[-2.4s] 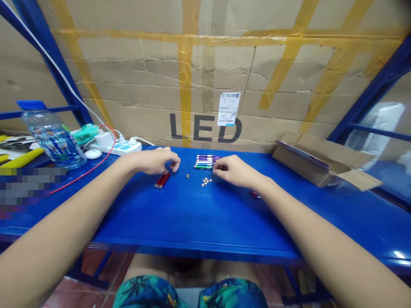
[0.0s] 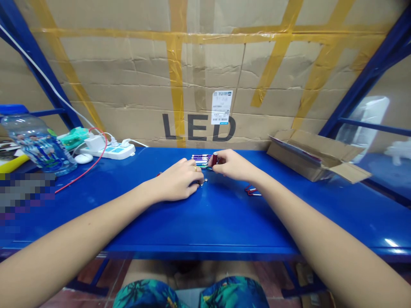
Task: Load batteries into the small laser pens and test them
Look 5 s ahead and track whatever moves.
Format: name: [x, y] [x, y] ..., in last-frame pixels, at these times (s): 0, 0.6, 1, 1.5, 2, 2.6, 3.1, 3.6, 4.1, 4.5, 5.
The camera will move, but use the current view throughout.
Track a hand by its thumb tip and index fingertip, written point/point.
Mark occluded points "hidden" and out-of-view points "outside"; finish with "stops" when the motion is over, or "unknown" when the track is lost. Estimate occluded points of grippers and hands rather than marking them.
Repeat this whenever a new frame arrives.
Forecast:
red laser pen: [213, 161] [212, 166] [210, 174] [208, 180] [211, 178] [211, 178] [209, 179] [208, 177] [209, 177] [205, 180] [198, 170]
silver button battery: hidden [199, 190] [200, 188] [209, 176] hidden hidden hidden hidden hidden hidden hidden
silver button battery: hidden hidden [204, 190] [204, 190] [204, 190] [203, 190] [209, 175] hidden hidden hidden hidden
silver button battery: hidden hidden [203, 194] [203, 194] [203, 194] [203, 194] [203, 194] [203, 194] [202, 191] [204, 174] hidden
left hand: [198, 184]/[201, 187] [198, 186]/[201, 190] [196, 191]/[197, 195] [206, 177]/[208, 178] [202, 177]/[205, 179] [200, 189]/[201, 193] [209, 178]/[210, 180] [203, 191]/[206, 193] [198, 192]/[199, 195] [202, 175]/[204, 177] [199, 165]/[199, 163]
right hand: [216, 168]/[212, 169] [215, 175]/[209, 173] [214, 183]/[208, 184] [211, 185]/[208, 187] [212, 185]/[208, 187] [215, 185]/[209, 187] [211, 185]/[214, 187] [214, 183]/[209, 186] [213, 183]/[210, 186] [208, 186]/[209, 188] [192, 170]/[197, 178]

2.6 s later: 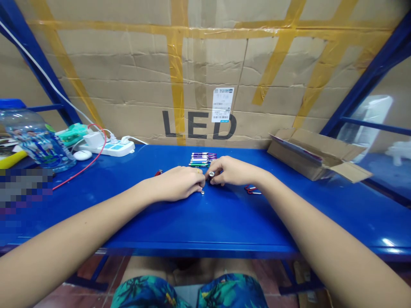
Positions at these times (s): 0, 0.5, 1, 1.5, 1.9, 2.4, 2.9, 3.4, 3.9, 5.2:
red laser pen: [211, 175] [209, 177] [208, 175] [209, 175] [205, 178] [198, 167] [175, 144] [193, 157] [195, 163] [202, 170]
small silver end cap: hidden hidden hidden hidden hidden hidden [184, 175] [202, 156] [201, 164] [206, 171]
silver button battery: [202, 187] [209, 173] hidden hidden hidden hidden hidden hidden hidden hidden
silver button battery: [202, 192] [202, 192] [202, 192] [202, 188] [204, 171] hidden hidden hidden hidden hidden
left hand: [199, 186]/[201, 190] [209, 176]/[210, 178] [202, 188]/[205, 190] [197, 190]/[198, 192] [202, 173]/[204, 175] [199, 163]/[198, 161] [186, 140]/[187, 139] [200, 160]/[198, 159] [199, 162]/[198, 170] [203, 171]/[201, 175]
right hand: [214, 183]/[208, 185] [211, 183]/[214, 185] [214, 181]/[209, 184] [213, 181]/[210, 184] [207, 184]/[209, 186] [192, 168]/[197, 176] [188, 177]/[184, 181] [202, 155]/[203, 156] [204, 164]/[203, 172] [207, 173]/[212, 176]

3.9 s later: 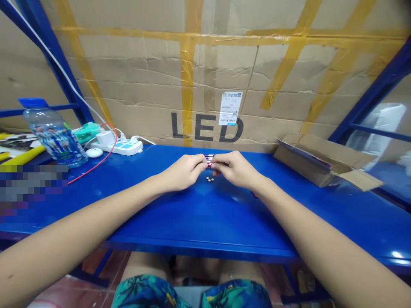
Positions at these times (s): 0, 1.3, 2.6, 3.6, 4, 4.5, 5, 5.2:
red laser pen: [204, 164] [209, 172] [206, 165] [204, 167] [203, 165] [203, 162] [208, 161] [208, 162]
red carabiner with chain: hidden hidden [229, 174] [225, 179] [218, 171] [215, 163] stops
left hand: [208, 163]/[207, 171] [211, 172]/[209, 176] [209, 168]/[208, 168] [210, 171]/[209, 169] [210, 168]/[205, 172] [210, 166]/[206, 164] [209, 163]/[210, 163] [209, 166]/[210, 165]
right hand: [213, 165]/[212, 174] [216, 174]/[220, 177] [236, 172]/[230, 173] [230, 181]/[229, 181] [213, 165]/[217, 170] [216, 162]/[218, 166] [217, 164]/[218, 168] [218, 165]/[216, 169]

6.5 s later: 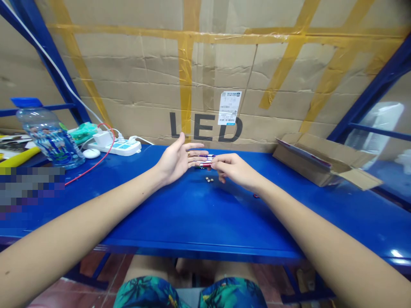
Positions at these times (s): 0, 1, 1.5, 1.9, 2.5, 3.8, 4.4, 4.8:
left hand: [185, 130]/[206, 145] [190, 133]/[207, 150] [189, 133]/[207, 152] [190, 134]/[207, 151] [187, 133]/[206, 150] [187, 133]/[206, 150] [190, 133]/[206, 151] [210, 163]/[208, 165]
right hand: [212, 164]/[212, 171] [217, 161]/[215, 167] [217, 162]/[213, 168] [217, 160]/[214, 168] [218, 160]/[214, 168] [219, 157]/[221, 164] [217, 159]/[218, 166] [209, 165]/[204, 167]

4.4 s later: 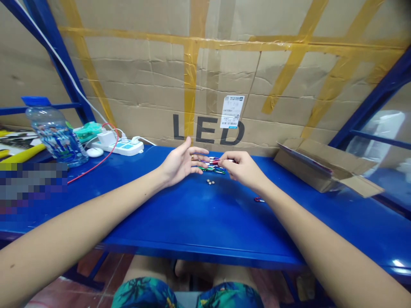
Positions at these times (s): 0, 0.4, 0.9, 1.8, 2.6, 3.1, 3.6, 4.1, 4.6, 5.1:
red laser pen: [215, 163] [210, 165] [210, 170] [209, 174] [207, 173] [207, 173] [207, 173] [207, 173] [207, 173] hidden
red laser pen: hidden hidden hidden hidden hidden [164, 179] [173, 183] [213, 173] [222, 168] [220, 174]
left hand: [194, 135]/[209, 153] [212, 166]/[210, 167] [203, 167]/[206, 168] [201, 172]/[200, 175] [199, 169]/[197, 171] [180, 167]/[175, 168] [183, 177]/[184, 177] [207, 163]/[205, 165] [201, 179]/[200, 176] [209, 182]/[212, 183]
right hand: [219, 161]/[220, 169] [212, 167]/[206, 169] [222, 172]/[222, 173] [227, 176]/[225, 180] [219, 176]/[214, 176] [218, 174]/[217, 177] [217, 175]/[216, 179] [214, 182]/[216, 184] [223, 175]/[221, 172] [222, 182]/[218, 180]

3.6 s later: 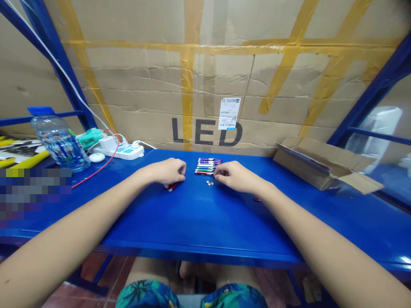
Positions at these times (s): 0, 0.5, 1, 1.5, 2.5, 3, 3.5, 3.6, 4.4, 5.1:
red laser pen: [173, 185] [212, 174] [221, 169] [219, 175] [219, 177] [221, 178] [220, 177] [220, 177] [220, 178] [223, 176]
silver button battery: hidden hidden [208, 182] [210, 183] [216, 177] hidden hidden hidden hidden hidden
silver button battery: hidden hidden hidden [212, 183] [212, 183] [212, 183] [212, 180] [217, 176] hidden hidden
silver button battery: hidden hidden hidden [213, 187] [213, 187] [213, 187] [213, 187] [213, 187] [215, 187] [216, 175]
left hand: [183, 179]/[183, 179] [206, 164]/[204, 167] [201, 181]/[200, 178] [208, 184]/[211, 184] [215, 179]/[217, 181] [210, 184]/[213, 184] [211, 180]/[211, 182] [214, 177]/[215, 178] [215, 187]/[215, 189] [214, 175]/[218, 178]
right hand: [216, 176]/[215, 180] [213, 183]/[215, 185] [222, 176]/[220, 173] [221, 183]/[217, 181] [223, 186]/[218, 188] [227, 185]/[221, 187] [228, 183]/[222, 185] [226, 184]/[221, 185] [228, 183]/[224, 185] [223, 186]/[218, 186]

